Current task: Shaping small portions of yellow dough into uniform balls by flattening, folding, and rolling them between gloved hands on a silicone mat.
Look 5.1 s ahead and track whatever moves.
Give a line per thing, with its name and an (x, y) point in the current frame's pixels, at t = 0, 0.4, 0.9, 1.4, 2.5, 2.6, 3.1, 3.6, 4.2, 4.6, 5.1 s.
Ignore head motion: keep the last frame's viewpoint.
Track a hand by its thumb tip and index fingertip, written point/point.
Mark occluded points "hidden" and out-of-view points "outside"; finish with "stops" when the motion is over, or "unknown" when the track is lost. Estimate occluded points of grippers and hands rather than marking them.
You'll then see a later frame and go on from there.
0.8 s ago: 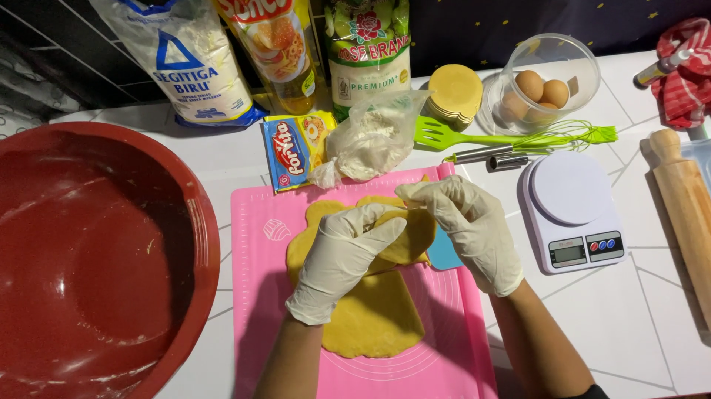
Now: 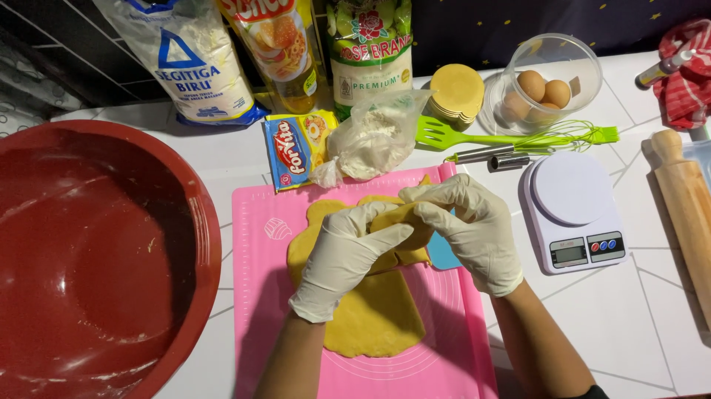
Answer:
small flat round piece of yellow dough: (407, 227) (404, 227) (405, 226) (411, 234) (377, 270) (373, 273) (374, 279) (386, 267) (388, 278) (374, 284) (376, 278)
left hand: (420, 228)/(413, 208) (413, 227)/(408, 207) (419, 221)/(414, 205) (420, 221)/(421, 212) (338, 224)/(408, 210) (336, 228)/(405, 215) (336, 231)/(411, 214) (346, 227)/(412, 215) (361, 235)/(419, 226) (343, 238)/(416, 230) (340, 241)/(401, 228)
right hand: (408, 207)/(412, 198) (407, 218)/(413, 200) (405, 212)/(407, 194) (414, 203)/(416, 196) (364, 366)/(372, 274) (363, 371)/(367, 276) (387, 338)/(383, 263) (364, 379)/(370, 299) (354, 358)/(370, 279) (367, 343)/(375, 278) (357, 360)/(369, 302)

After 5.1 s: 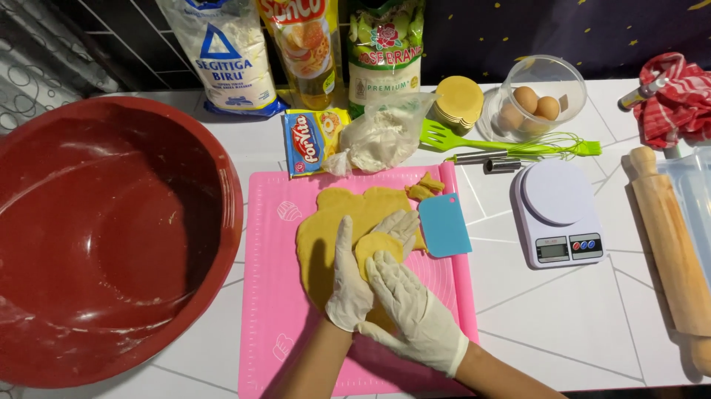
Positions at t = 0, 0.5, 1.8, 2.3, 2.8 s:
small flat round piece of yellow dough: (378, 253) (374, 255) (377, 254) (389, 261) (405, 246)
left hand: (347, 218)/(402, 211) (342, 218)/(400, 204) (353, 218)/(402, 209) (369, 209)/(406, 219) (395, 232)/(412, 233)
right hand: (357, 326)/(371, 270) (363, 308)/(377, 252) (363, 305)/(377, 254) (393, 258)/(385, 222) (415, 238)/(408, 222)

